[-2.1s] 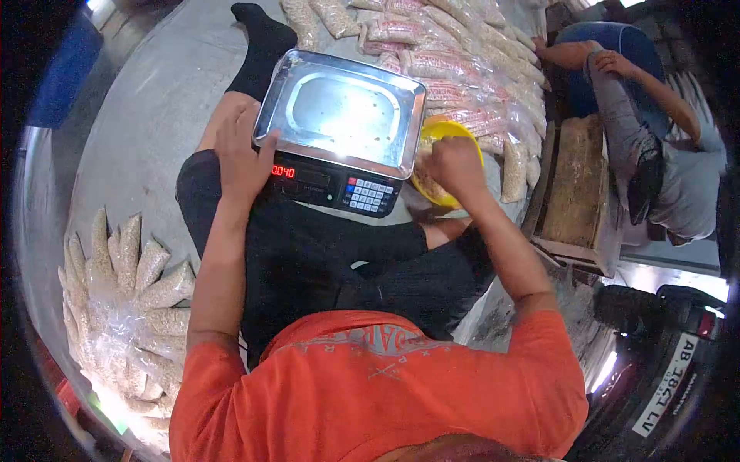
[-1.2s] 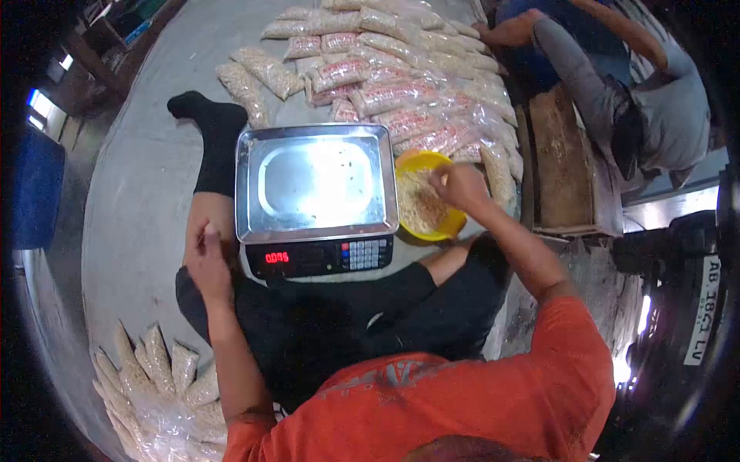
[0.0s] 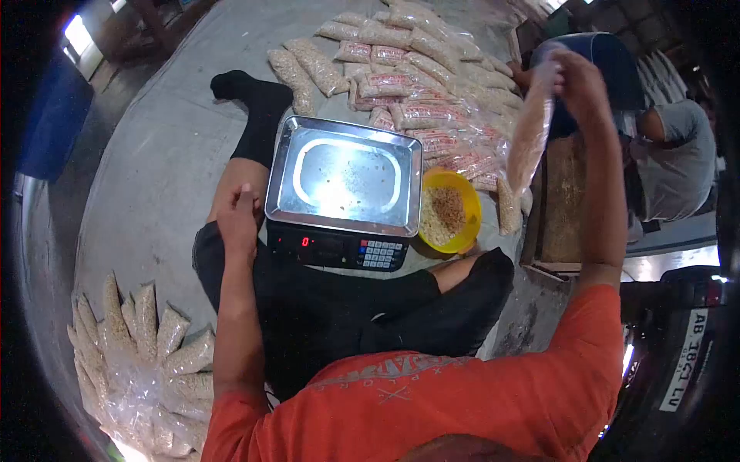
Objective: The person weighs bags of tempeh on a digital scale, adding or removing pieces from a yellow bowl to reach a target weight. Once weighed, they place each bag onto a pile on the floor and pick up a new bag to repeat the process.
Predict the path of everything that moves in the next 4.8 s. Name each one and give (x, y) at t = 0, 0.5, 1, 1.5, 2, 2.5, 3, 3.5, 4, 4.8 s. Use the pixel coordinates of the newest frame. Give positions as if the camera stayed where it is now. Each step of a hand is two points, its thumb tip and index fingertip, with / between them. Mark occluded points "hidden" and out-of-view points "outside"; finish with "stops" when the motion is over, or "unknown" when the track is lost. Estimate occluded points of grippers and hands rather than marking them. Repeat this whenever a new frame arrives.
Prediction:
clear bag of tempeh soybeans: (527, 141) (345, 166) stops
left hand: (247, 182)/(253, 183) (250, 183)/(252, 183) (261, 192)/(255, 190) (420, 237)/(420, 222) (442, 214)/(438, 209) (448, 216)/(440, 210) (444, 217)/(438, 209) (436, 206)/(430, 203) (434, 208)/(429, 201) (426, 200)/(420, 189)
right hand: (560, 53)/(551, 54) (443, 182)/(438, 188) (458, 186)/(458, 186) (438, 214)/(441, 201) (442, 214)/(442, 200) (447, 205)/(443, 212) (438, 202)/(430, 210) (448, 202)/(441, 205) (447, 182)/(437, 186) (455, 204)/(459, 206)

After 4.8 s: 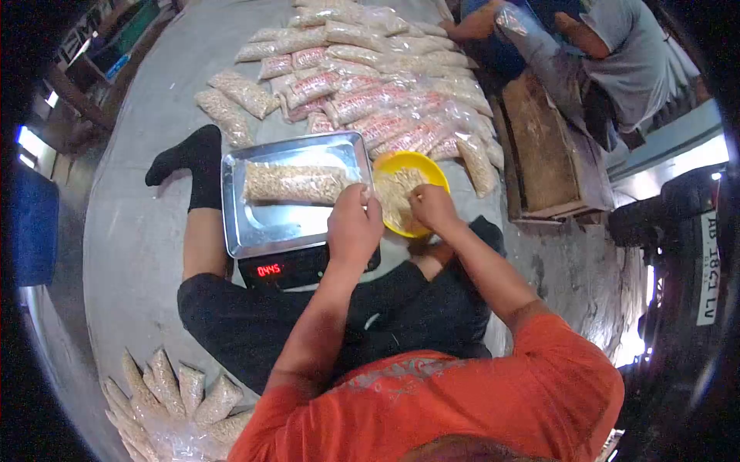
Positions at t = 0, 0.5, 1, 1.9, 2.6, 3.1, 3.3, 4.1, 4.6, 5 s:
clear bag of tempeh soybeans: (297, 184) (300, 189) (300, 189) (301, 171) (296, 178) (153, 306) (86, 351) (139, 364) stops
clear bag of tempeh soybeans: hidden hidden hidden (563, 201) (352, 52) (471, 205) (335, 204) (285, 198) stops
left hand: (370, 194)/(361, 184) (152, 242)/(146, 243) (174, 218)/(164, 220) (375, 202)/(376, 184) (367, 216)/(365, 211) (50, 275)/(47, 258) (57, 360)/(55, 352) (261, 315)/(222, 311) (409, 212)/(394, 191) (381, 203)/(373, 203)
right hand: (411, 184)/(417, 185) (402, 37)/(408, 40) (402, 40)/(404, 33) (605, 122)/(611, 93) outside (461, 67)/(442, 60) (416, 117)/(411, 120) (402, 187)/(405, 171) (397, 207)/(397, 187) (398, 200)/(393, 188)

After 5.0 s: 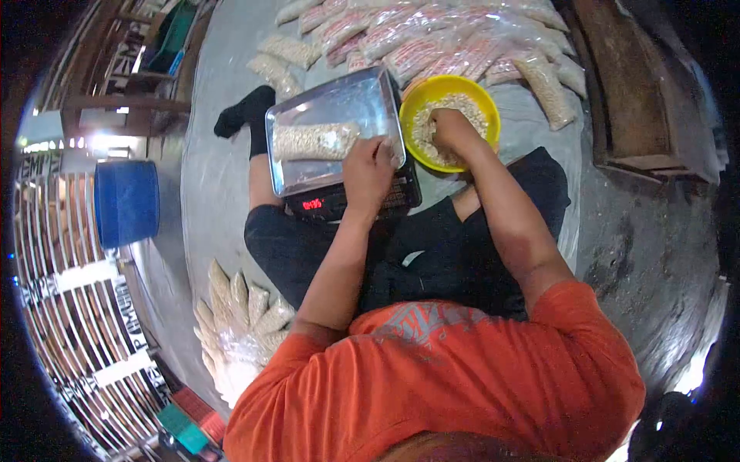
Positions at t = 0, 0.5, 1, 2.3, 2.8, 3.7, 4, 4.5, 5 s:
clear bag of tempeh soybeans: (316, 142) (323, 142) (327, 141) (325, 141) (325, 141) (337, 140) stops
clear bag of tempeh soybeans: hidden hidden hidden hidden hidden hidden hidden outside (493, 111)
left hand: (387, 140)/(383, 140) (403, 109)/(403, 117) (387, 120)/(388, 116) (368, 118)/(370, 112) (319, 117)/(326, 114) (438, 250)/(436, 251) (432, 231)/(428, 247) (436, 228)/(432, 248) (434, 224)/(438, 242)
right hand: (438, 132)/(433, 118) (431, 92)/(418, 97) (389, 90)/(379, 101) (397, 107)/(396, 111) (424, 109)/(437, 113) (413, 20)/(427, 13) outside outside (467, 78)/(469, 72)

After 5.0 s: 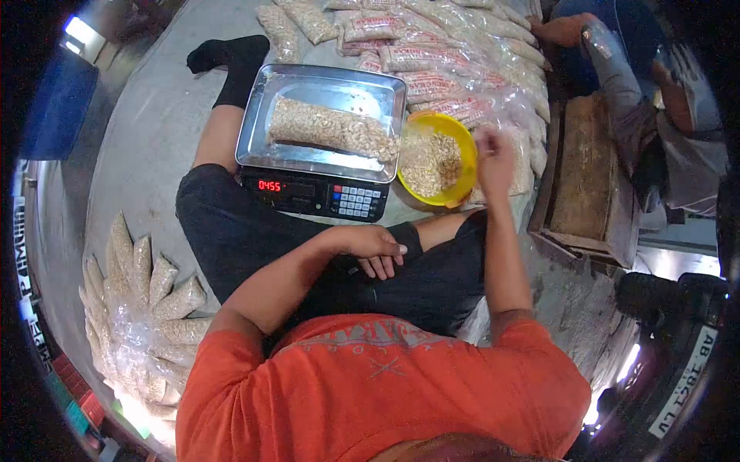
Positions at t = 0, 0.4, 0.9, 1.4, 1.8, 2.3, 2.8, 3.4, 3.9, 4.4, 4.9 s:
clear bag of tempeh soybeans: (331, 128) (331, 128) (316, 125) (320, 127) (325, 131) (325, 131) (286, 133) (78, 242) (122, 246) stops
clear bag of tempeh soybeans: (490, 167) (483, 156) (483, 156) (483, 156) (483, 156) (492, 177) (527, 238) (344, 114) stops
left hand: (405, 245)/(397, 262) (406, 249)/(396, 265) (352, 150)/(355, 134) (362, 160)/(364, 147) (392, 219)/(394, 210) (414, 179)/(415, 138) (352, 138)/(351, 127) (56, 250)/(52, 245) (173, 251)/(153, 242) (432, 179)/(427, 158) (417, 148)/(418, 145)
right hand: (483, 133)/(484, 129) (418, 148)/(410, 141) (390, 153)/(393, 146) (453, 148)/(456, 141) (492, 116)/(506, 106) (518, 144)/(527, 134) (600, 133)/(595, 105) (433, 136)/(434, 138) (449, 154)/(454, 143) (434, 164)/(438, 151) (419, 151)/(422, 148)

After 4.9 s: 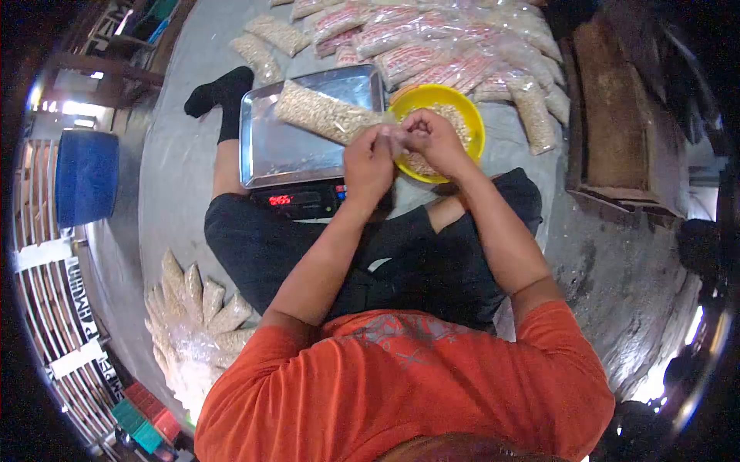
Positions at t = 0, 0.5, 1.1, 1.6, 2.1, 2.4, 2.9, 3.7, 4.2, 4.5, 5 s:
clear bag of tempeh soybeans: (330, 114) (318, 112) (319, 113) (311, 114) (302, 116) (302, 116) (302, 116) (157, 219) (174, 278) stops
clear bag of tempeh soybeans: (533, 117) (533, 117) (533, 117) (533, 117) (533, 117) (528, 121) (544, 148) (295, 127) (299, 129) (299, 129) (307, 125)
left hand: (388, 132)/(392, 128) (375, 135)/(370, 104) (325, 127)/(328, 113) (320, 118)/(322, 103) (378, 215)/(381, 202) (410, 251)/(412, 235) (371, 143)/(379, 121) (96, 232)/(96, 230) (167, 308)/(165, 307) (268, 245)/(252, 232) (390, 160)/(383, 152)
right hand: (400, 133)/(404, 128) (386, 159)/(383, 141) (362, 145)/(371, 134) (390, 130)/(411, 127) (497, 51)/(512, 37) (510, 72)/(519, 59) (572, 108)/(577, 105) (373, 36)/(365, 35) (423, 87)/(422, 90) (418, 143)/(416, 126) (414, 148)/(417, 143)

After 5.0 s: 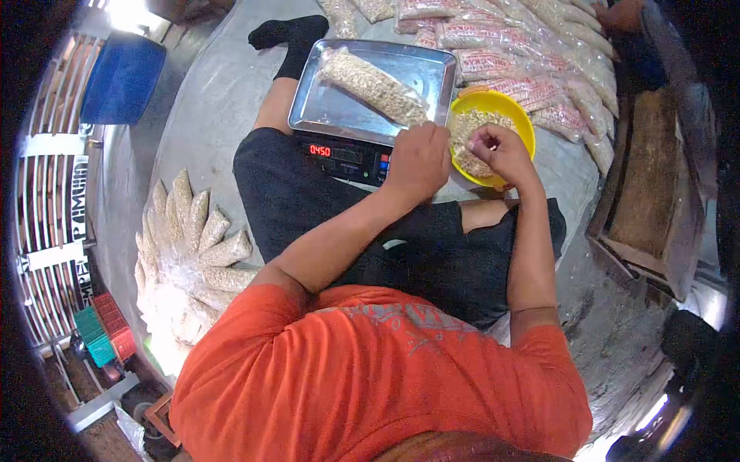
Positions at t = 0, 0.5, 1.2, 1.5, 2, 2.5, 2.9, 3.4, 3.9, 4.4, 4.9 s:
clear bag of tempeh soybeans: (373, 88) (373, 87) (373, 87) (373, 87) (373, 87) (364, 81) (274, 93) (162, 178) (185, 196) stops
clear bag of tempeh soybeans: hidden hidden hidden hidden (581, 15) (657, 118) (456, 113) (388, 78) (388, 82) (388, 82) (378, 73)
left hand: (448, 145)/(445, 135) (456, 170)/(450, 163) (436, 238)/(449, 230) (425, 223)/(441, 215) (427, 233)/(439, 224) (417, 130)/(429, 115) (205, 92)/(206, 81) (130, 199)/(131, 196) (216, 195)/(193, 200) (449, 259)/(459, 239) (416, 130)/(420, 120)
right hand: (471, 143)/(474, 140) (486, 113)/(490, 107) (531, 16)/(538, 20) (519, 1)/outside outside unknown

